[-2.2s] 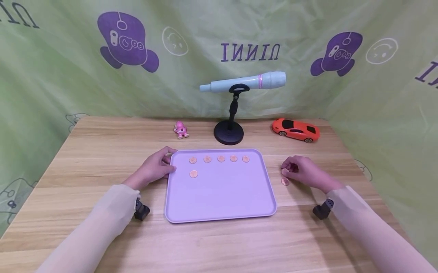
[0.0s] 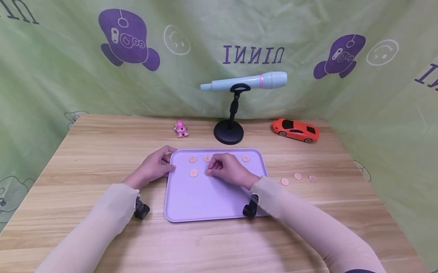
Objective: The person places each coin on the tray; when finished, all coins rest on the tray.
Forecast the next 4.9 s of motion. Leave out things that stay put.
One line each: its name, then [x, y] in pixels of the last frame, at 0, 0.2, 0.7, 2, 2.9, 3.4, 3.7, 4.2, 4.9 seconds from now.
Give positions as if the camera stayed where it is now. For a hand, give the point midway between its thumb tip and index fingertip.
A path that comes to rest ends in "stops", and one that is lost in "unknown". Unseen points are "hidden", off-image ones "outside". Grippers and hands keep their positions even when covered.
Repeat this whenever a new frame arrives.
copper-colored coin: [298, 176] [298, 176] [298, 176] [298, 176] hidden hidden hidden hidden [244, 165]
right hand: [208, 173] [207, 173] [208, 173] [233, 164] [293, 172] [296, 175] [296, 175] [295, 174] [245, 165]

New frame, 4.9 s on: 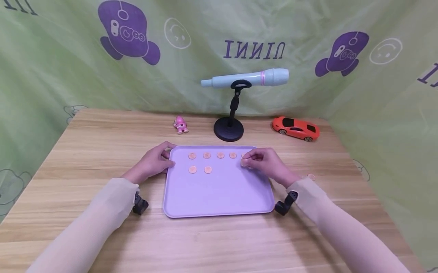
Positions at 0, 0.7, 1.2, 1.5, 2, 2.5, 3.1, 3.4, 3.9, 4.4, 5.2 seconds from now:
copper-colored coin: [244, 163] [223, 170] stops
copper-colored coin: [284, 179] [284, 179] [284, 179] [284, 179] [284, 179] [284, 179] [284, 179] [282, 178] [282, 178] [276, 168] [239, 168]
right hand: [245, 162] [223, 169] [221, 169] [222, 169] [231, 166] [272, 166] [283, 179] [282, 179] [283, 179] [277, 169] [240, 168]

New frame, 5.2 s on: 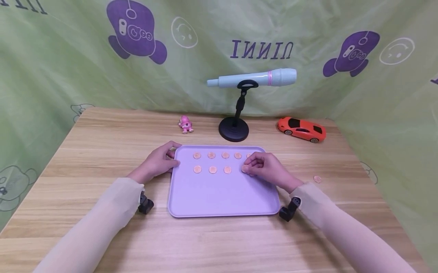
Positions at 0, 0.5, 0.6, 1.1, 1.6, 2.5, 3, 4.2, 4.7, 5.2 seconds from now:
copper-colored coin: [318, 179] [318, 179] [318, 179] [318, 179] [318, 179] [317, 179] [316, 179] [303, 172] [268, 167] [252, 171]
right hand: [246, 169] [238, 169] [238, 170] [239, 171] [239, 170] [299, 167] [316, 181] [303, 172] [269, 165] [252, 173]

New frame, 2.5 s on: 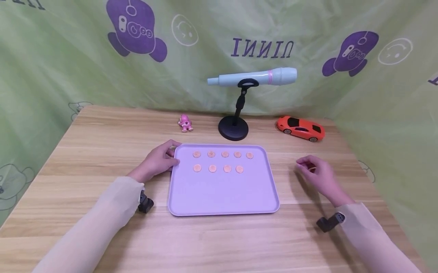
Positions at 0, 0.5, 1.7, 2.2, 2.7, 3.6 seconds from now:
copper-colored coin: [316, 178] [316, 178] [302, 171] [268, 165] [252, 170] [252, 170]
right hand: [299, 166] [315, 180] [303, 171] [269, 164] [252, 171] [252, 171]

